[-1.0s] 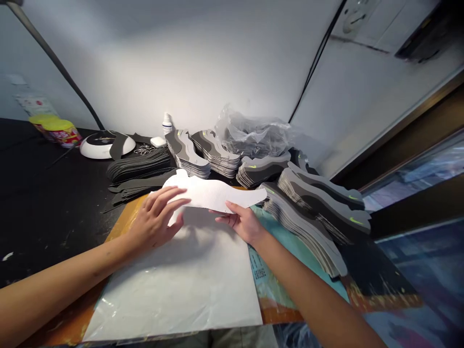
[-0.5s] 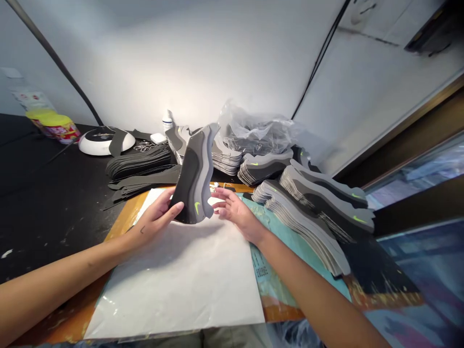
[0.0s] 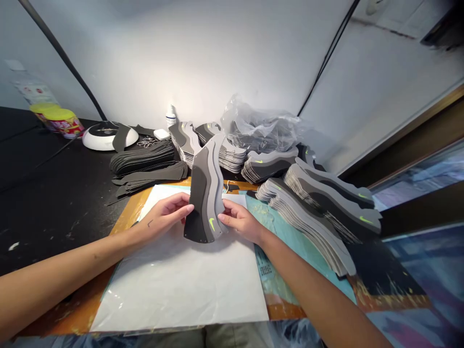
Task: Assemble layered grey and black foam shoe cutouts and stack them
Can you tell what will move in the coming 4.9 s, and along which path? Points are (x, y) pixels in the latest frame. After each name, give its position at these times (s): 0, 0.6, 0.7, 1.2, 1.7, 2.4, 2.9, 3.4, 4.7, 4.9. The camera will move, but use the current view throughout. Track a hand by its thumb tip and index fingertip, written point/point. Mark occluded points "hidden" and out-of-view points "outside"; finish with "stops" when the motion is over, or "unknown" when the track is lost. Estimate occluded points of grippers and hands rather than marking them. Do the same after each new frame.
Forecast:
layered grey and black shoe panel: (206, 193) (205, 195) (205, 197) (201, 209) (199, 213) (198, 212) (197, 212) (195, 214) (219, 262) (220, 263)
left hand: (195, 207)/(194, 211) (193, 213)/(181, 228) (193, 213)/(180, 228) (192, 209)/(179, 223) (183, 197)/(170, 215) (178, 193)/(166, 210) (175, 196)/(166, 215) (173, 191)/(158, 210) (197, 227)/(198, 236) (196, 220)/(194, 201)
right hand: (216, 215)/(209, 209) (215, 218)/(210, 220) (215, 217)/(210, 221) (210, 221)/(207, 227) (211, 222)/(208, 229) (211, 223)/(209, 229) (212, 224)/(210, 232) (211, 225)/(218, 235) (208, 219)/(205, 228) (208, 221)/(206, 230)

